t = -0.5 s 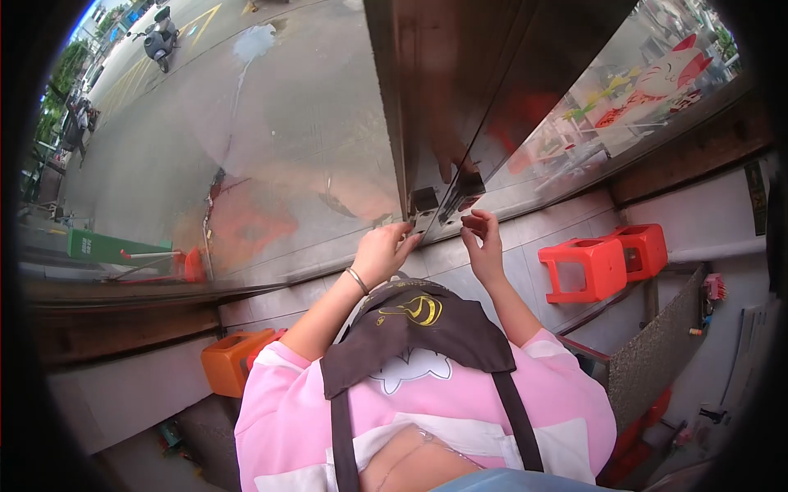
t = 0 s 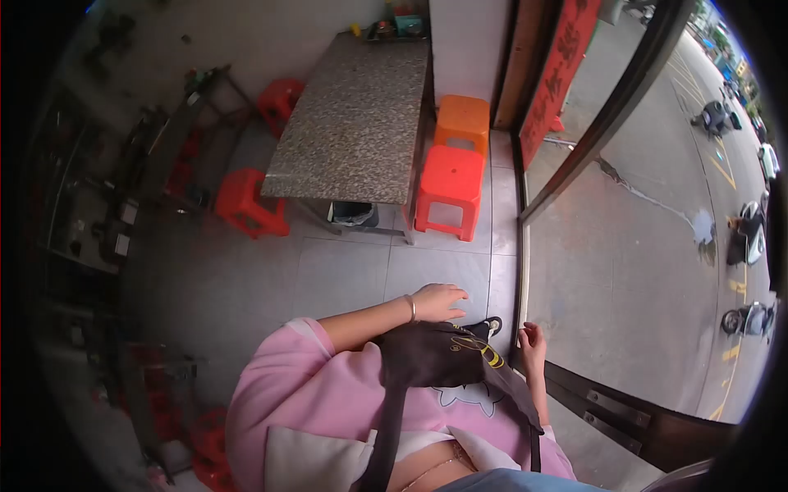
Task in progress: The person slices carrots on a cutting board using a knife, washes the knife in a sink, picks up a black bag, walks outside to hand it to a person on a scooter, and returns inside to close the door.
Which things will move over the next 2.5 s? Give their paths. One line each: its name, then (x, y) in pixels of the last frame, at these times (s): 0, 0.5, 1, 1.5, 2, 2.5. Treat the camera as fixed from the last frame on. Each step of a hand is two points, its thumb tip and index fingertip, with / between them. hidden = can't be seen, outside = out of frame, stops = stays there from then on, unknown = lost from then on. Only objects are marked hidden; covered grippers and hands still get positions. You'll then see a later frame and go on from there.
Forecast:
left hand: (462, 318)/(464, 301) (232, 310)/(234, 303) (172, 326)/(178, 332) (127, 286)/(131, 289) (108, 286)/(112, 290) (94, 270)/(97, 270)
right hand: (519, 333)/(523, 326) (272, 286)/(275, 277) (174, 271)/(177, 270) (177, 246)/(180, 245) (124, 250)/(126, 251) (120, 249)/(121, 249)

